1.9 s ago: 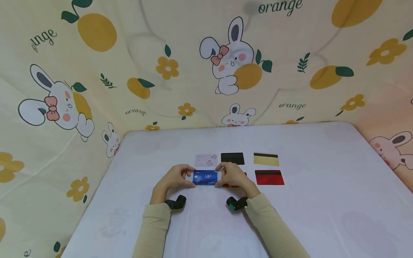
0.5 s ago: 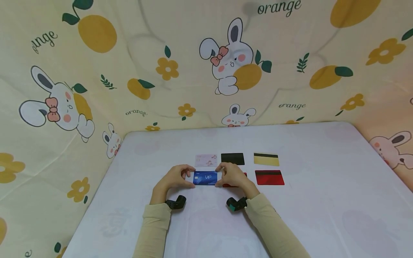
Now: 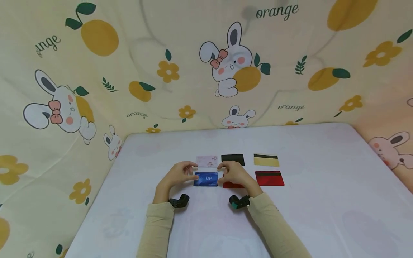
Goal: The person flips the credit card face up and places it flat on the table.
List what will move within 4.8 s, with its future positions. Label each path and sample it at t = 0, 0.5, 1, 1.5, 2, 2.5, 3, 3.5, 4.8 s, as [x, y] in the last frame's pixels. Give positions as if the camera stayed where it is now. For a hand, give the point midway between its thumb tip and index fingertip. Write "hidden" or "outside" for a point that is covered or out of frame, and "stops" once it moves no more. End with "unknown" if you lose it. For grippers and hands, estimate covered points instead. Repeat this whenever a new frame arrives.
left hand: [202, 173] [215, 167] [225, 164] [227, 162] stops
right hand: [221, 175] [232, 168] [240, 163] [246, 159] stops

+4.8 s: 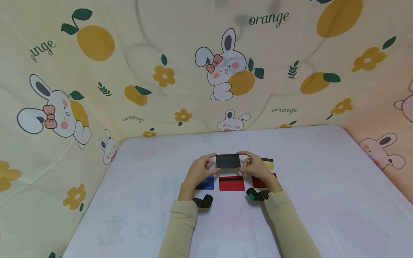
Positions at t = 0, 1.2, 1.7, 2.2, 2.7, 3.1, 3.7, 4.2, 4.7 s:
left hand: [222, 162] [221, 162] [225, 161] [230, 161] [234, 162] [234, 163] [234, 162] [232, 162] [231, 158]

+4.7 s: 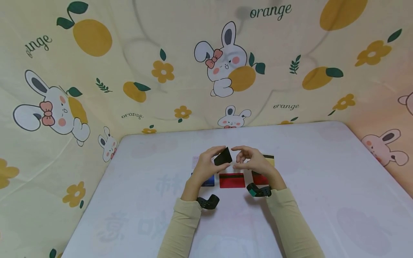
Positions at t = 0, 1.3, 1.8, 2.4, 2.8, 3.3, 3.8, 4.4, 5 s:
left hand: [232, 156] [230, 152] [230, 150] [230, 150] [229, 150] stops
right hand: [236, 159] [231, 161] [229, 166] [231, 165] [232, 163] [233, 162] [234, 161] [237, 159] [239, 157]

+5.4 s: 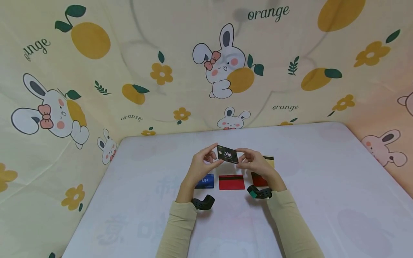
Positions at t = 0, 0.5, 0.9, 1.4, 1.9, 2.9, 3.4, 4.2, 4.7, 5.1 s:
black VIP card: [227, 154] [228, 155] [228, 156] [228, 157] [230, 160] stops
left hand: [225, 152] [224, 154] [224, 155] [224, 156] [225, 160] stops

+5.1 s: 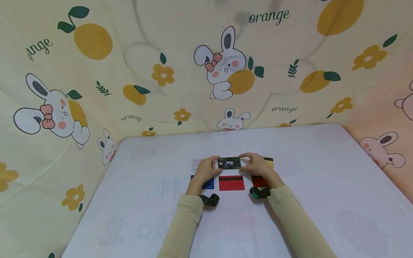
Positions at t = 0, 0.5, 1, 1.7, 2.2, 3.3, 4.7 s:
left hand: [225, 164] [223, 167] [225, 175] [227, 182] [227, 183] [226, 182] [225, 180]
right hand: [243, 163] [243, 167] [242, 176] [244, 180] [244, 181] [245, 181] [245, 175]

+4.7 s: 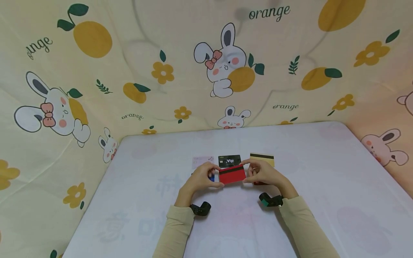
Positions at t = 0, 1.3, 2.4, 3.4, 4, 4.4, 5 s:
red card with magnetic stripe: [232, 174] [230, 173] [228, 173] [227, 167] [230, 168] stops
left hand: [226, 178] [231, 172] [237, 172] [234, 166] stops
right hand: [245, 173] [241, 172] [239, 173] [236, 171] [235, 172] stops

